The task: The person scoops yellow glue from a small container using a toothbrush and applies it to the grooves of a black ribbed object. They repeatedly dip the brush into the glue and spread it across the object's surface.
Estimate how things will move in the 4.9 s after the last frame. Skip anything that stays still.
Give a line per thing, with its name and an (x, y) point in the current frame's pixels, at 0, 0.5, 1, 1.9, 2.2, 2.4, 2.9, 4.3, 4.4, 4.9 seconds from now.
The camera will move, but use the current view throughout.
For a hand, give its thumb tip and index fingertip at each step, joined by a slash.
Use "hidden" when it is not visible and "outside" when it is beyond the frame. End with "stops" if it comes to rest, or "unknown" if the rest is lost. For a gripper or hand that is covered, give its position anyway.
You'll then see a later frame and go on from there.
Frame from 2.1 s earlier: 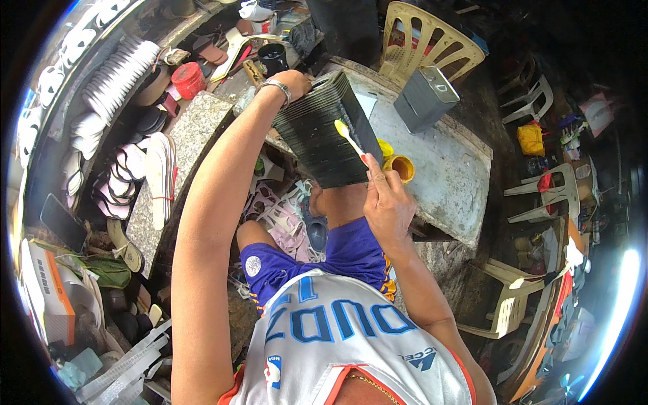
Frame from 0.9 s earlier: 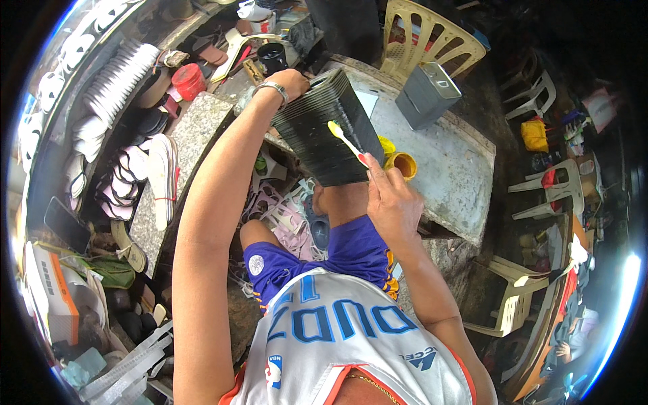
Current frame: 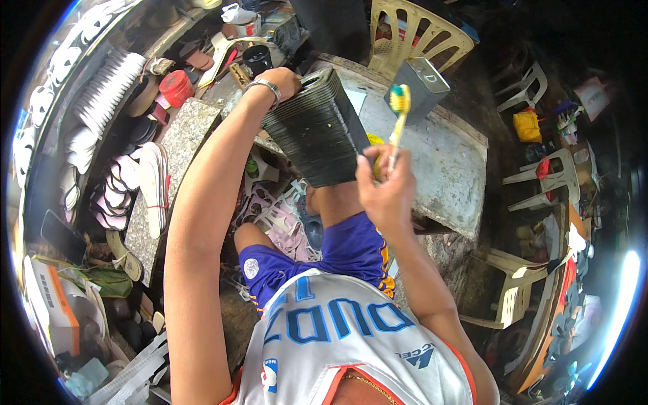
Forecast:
black ribbed stack of heel pieces: (318, 129) (318, 129) (320, 132) (324, 131) (303, 128) (298, 130) (302, 130) (301, 133) (300, 135) (298, 141)
yellow and white toothbrush: (396, 136) (368, 112) (363, 105) (470, 145) (455, 233) (439, 243) (430, 237) (417, 183) (428, 171) (379, 156)
left hand: (283, 90)/(282, 89) (296, 84)/(291, 80) (301, 84)/(296, 79) (291, 80)/(285, 77) (274, 79)/(263, 78) (271, 79)/(265, 80) (267, 67)/(272, 76) (270, 84)/(267, 87) stops
right hand: (364, 161)/(379, 163) (345, 131)/(363, 127) (347, 124)/(363, 128) (436, 146)/(446, 151) (438, 218)/(442, 222) (428, 222)/(430, 225) (422, 216)/(422, 216) (431, 185)/(432, 180) (440, 183)/(441, 179) (397, 178)/(393, 165)

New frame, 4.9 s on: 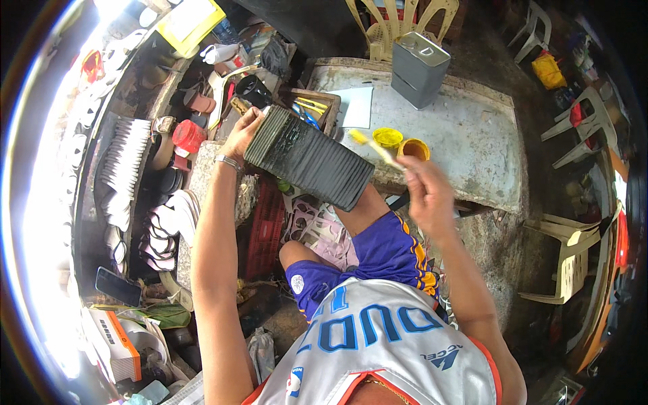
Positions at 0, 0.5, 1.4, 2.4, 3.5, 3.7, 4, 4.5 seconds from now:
yellow and white toothbrush: (385, 155) (341, 153) (363, 154) (318, 180) (446, 157) (448, 164) (380, 172) (337, 209)
left hand: (263, 110)/(263, 116) (267, 108)/(266, 117) (271, 104)/(271, 114) (273, 103)/(269, 116) (262, 136)/(265, 120) stops
right hand: (410, 174)/(401, 161) (369, 175)/(357, 160) (387, 180)/(373, 162) (352, 195)/(336, 183) (463, 169)/(459, 160) (464, 165)/(462, 160) (408, 188)/(400, 176) (370, 220)/(355, 213)

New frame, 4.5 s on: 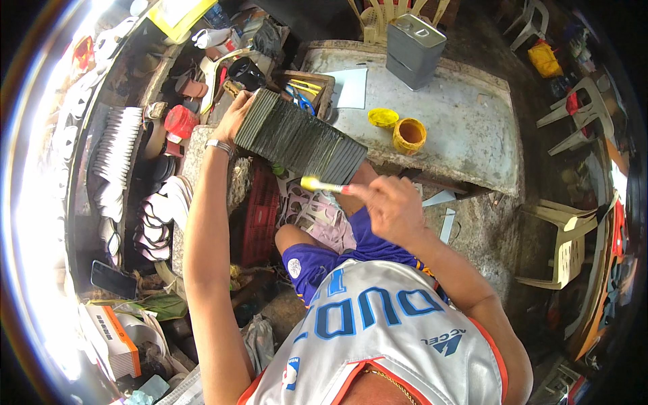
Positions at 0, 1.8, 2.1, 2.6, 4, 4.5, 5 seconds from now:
black ribbed stack of heel pieces: (300, 139) (297, 136) (298, 134) (297, 133) (296, 143) (302, 139) (279, 104)
yellow and white toothbrush: (334, 187) (383, 165) (363, 192) (360, 192) (375, 157) (381, 147) (483, 146)
left hand: (260, 117)/(267, 100) (258, 117)/(266, 99) (256, 118)/(265, 104) (257, 107)/(265, 100) (257, 114)/(259, 107) (254, 95)/(255, 104) (212, 52)/(212, 64)
right hand: (368, 198)/(353, 191) (407, 194)/(394, 179) (396, 211)/(382, 196) (392, 208)/(381, 198) (397, 179)/(393, 167) (398, 166)/(395, 158) (471, 160)/(470, 173)

